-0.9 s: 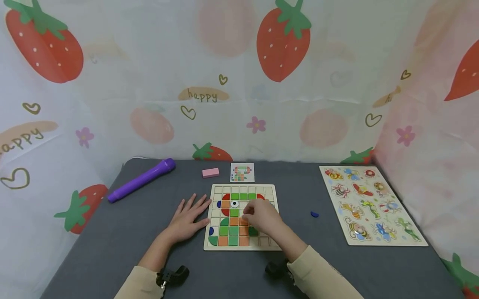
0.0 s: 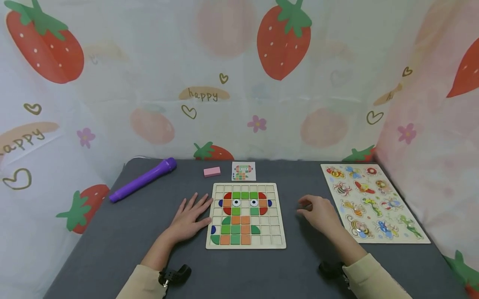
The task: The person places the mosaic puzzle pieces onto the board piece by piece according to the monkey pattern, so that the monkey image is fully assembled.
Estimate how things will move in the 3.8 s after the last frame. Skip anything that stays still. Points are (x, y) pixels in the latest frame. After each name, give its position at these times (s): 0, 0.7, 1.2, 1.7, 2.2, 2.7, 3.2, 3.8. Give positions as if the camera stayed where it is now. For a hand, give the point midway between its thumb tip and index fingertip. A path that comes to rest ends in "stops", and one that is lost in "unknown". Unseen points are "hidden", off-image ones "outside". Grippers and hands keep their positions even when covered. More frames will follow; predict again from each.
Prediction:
small blue semicircle puzzle piece: hidden (314, 214) (306, 211) (282, 211) (245, 214) (220, 219) (214, 221) (214, 219)
right hand: (291, 203) (305, 208) (298, 203) (276, 203) (241, 206) (218, 211) (213, 214) unknown

